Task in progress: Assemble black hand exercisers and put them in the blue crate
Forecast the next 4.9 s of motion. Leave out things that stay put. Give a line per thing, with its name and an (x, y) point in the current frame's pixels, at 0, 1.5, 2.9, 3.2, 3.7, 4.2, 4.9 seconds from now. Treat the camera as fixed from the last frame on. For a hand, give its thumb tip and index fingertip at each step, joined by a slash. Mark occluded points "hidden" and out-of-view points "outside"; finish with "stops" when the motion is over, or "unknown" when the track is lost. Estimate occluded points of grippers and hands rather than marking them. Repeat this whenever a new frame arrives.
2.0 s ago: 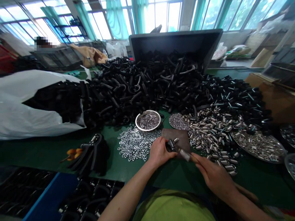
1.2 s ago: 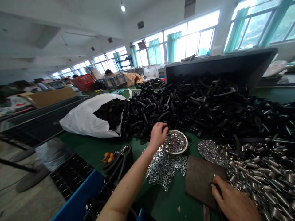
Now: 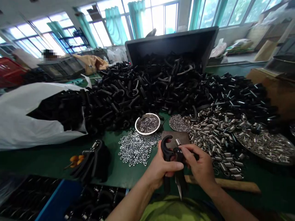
black exerciser handle with spring: (180, 165) (177, 162) (176, 152) (176, 152) (177, 152) (178, 153) (178, 156)
black hooked exerciser arm: (166, 155) (166, 157) (165, 150) (165, 150) (167, 145) stops
left hand: (185, 167)/(171, 143) (179, 168)/(169, 143) (146, 123)/(145, 124) (160, 142)/(160, 142) (170, 142)/(168, 144) (172, 146)/(173, 143) (169, 151)/(172, 141)
right hand: (182, 148)/(178, 150) (171, 150)/(170, 153) (158, 122)/(156, 121) (174, 129)/(173, 131) (170, 134)/(170, 135) (174, 136)/(173, 134) (185, 160)/(186, 154)

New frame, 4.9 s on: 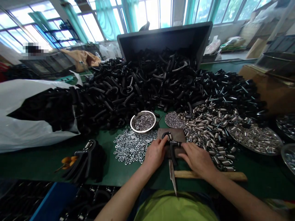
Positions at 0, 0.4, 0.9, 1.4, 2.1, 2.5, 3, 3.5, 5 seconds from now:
wooden-handled hammer: (203, 175) (204, 183) (188, 138) (209, 173) (210, 175) stops
black exerciser handle with spring: (173, 151) (174, 152) (173, 151) (170, 146) (166, 144) (163, 150) stops
black hooked exerciser arm: (165, 141) (164, 141) (164, 140) (163, 138) (175, 150) stops
left hand: (165, 147)/(168, 137) (165, 147)/(171, 138) (164, 147)/(169, 139) (163, 145)/(166, 137) (172, 139)/(172, 132) (172, 120)/(172, 120) (170, 124)/(169, 124) (163, 142)/(161, 143) (171, 143)/(170, 143)
right hand: (180, 155)/(181, 150) (191, 184)/(185, 183) (185, 138)/(179, 133) (201, 168)/(192, 156) (180, 122)/(179, 122) (178, 119)/(178, 119) (178, 128)/(178, 129) (173, 134)/(172, 135) (190, 153)/(187, 151)

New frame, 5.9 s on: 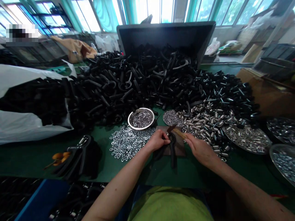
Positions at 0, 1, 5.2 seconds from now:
wooden-handled hammer: (185, 137) (195, 140) (202, 177)
stack of black hand exercisers: (81, 157) (81, 157) (162, 147)
left hand: (170, 142)/(168, 141) (163, 151)/(163, 149) (166, 173)/(164, 153)
right hand: (187, 139)/(181, 136) (192, 148)/(185, 137) unknown

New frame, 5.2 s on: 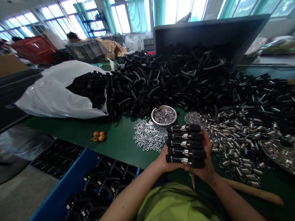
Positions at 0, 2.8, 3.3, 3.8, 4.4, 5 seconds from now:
stack of black hand exercisers: (185, 146) outside hidden hidden hidden hidden
black exerciser handle: hidden hidden hidden hidden (221, 112) (171, 118)
left hand: (189, 170)/(187, 151) outside unknown

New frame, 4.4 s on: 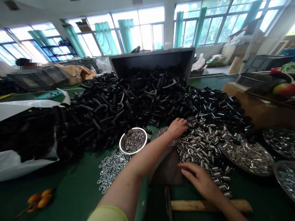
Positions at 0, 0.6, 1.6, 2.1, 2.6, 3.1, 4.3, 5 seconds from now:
black exerciser handle: (184, 126) (130, 151) (130, 200) (143, 220) outside (161, 205) (160, 202) (149, 200)
steel coil spring: hidden (191, 147) (170, 193) (161, 205) (166, 191) (164, 187) (159, 184) (149, 184)
left hand: (185, 129)/(186, 130) (133, 149)/(133, 144) (132, 196)/(135, 192) (156, 212)/(157, 206) (169, 212)/(166, 203) (175, 219)/(171, 206) (162, 186)/(164, 197) (147, 175)/(149, 185)
right hand: (183, 170)/(178, 167) (190, 148)/(192, 148) (168, 193)/(168, 186) (158, 201)/(160, 199) (161, 196)/(161, 184) (161, 188)/(161, 187) (163, 196)/(156, 179) (200, 137)/(195, 133)

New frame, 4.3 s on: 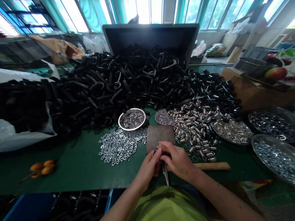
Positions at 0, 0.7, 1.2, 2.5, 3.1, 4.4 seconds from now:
black exerciser handle: (159, 161) (149, 161) (150, 162) (155, 146) stops
steel coil spring: (158, 149) (149, 151) (147, 149) hidden (158, 139) (158, 137)
adjusting screw with black knob: hidden (195, 109) (151, 152) hidden hidden hidden
left hand: (161, 149)/(162, 159) (147, 144)/(149, 151) (148, 148)/(149, 148) (160, 153)/(154, 141) (159, 153)/(154, 141) (160, 153)/(157, 137)
right hand: (162, 157)/(156, 144) (196, 113)/(191, 111) (154, 149)/(152, 150) (133, 120)/(134, 121) (146, 125)/(143, 126) (166, 117)/(166, 117)

